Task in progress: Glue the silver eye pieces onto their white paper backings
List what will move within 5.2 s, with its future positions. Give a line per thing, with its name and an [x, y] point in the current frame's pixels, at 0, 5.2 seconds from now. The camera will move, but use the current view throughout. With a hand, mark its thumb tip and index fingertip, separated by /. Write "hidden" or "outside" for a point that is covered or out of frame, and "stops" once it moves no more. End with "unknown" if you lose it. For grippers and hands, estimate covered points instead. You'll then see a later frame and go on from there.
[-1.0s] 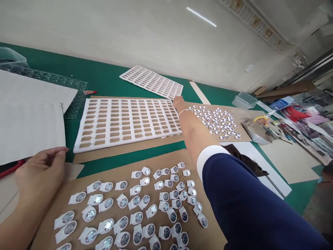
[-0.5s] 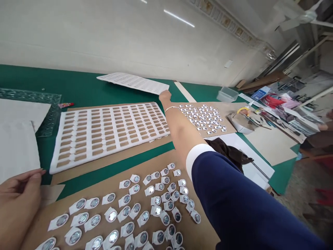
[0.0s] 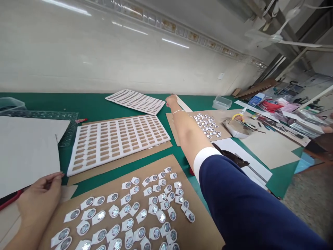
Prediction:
small white slotted tray: [136, 101] [248, 171]
cardboard sheet with loosely arranged eye pieces: [130, 212] [96, 225]
right hand: [164, 97]/[166, 97] [208, 174]/[209, 172]

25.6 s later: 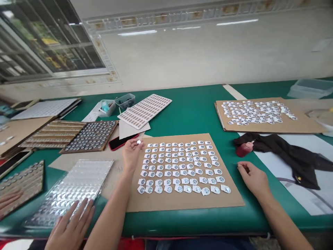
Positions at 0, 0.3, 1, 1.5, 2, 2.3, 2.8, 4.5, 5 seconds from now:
single silver eye piece: [139, 142] [143, 143] [143, 144] [143, 145] [135, 144] [127, 147] [129, 149] [127, 156] [127, 156]
smartphone in red case: [122, 142] [122, 142] [122, 142] [122, 142] [122, 142] [122, 142] [122, 142] [128, 140] [100, 139]
left hand: [144, 142]/[138, 141] [147, 144]/[141, 143] [147, 145]/[142, 144] [147, 145]/[142, 144] [138, 145]/[134, 142] [132, 147]/[128, 145] [134, 148]/[130, 146] [126, 146]/[121, 141] [102, 145]/[101, 141]

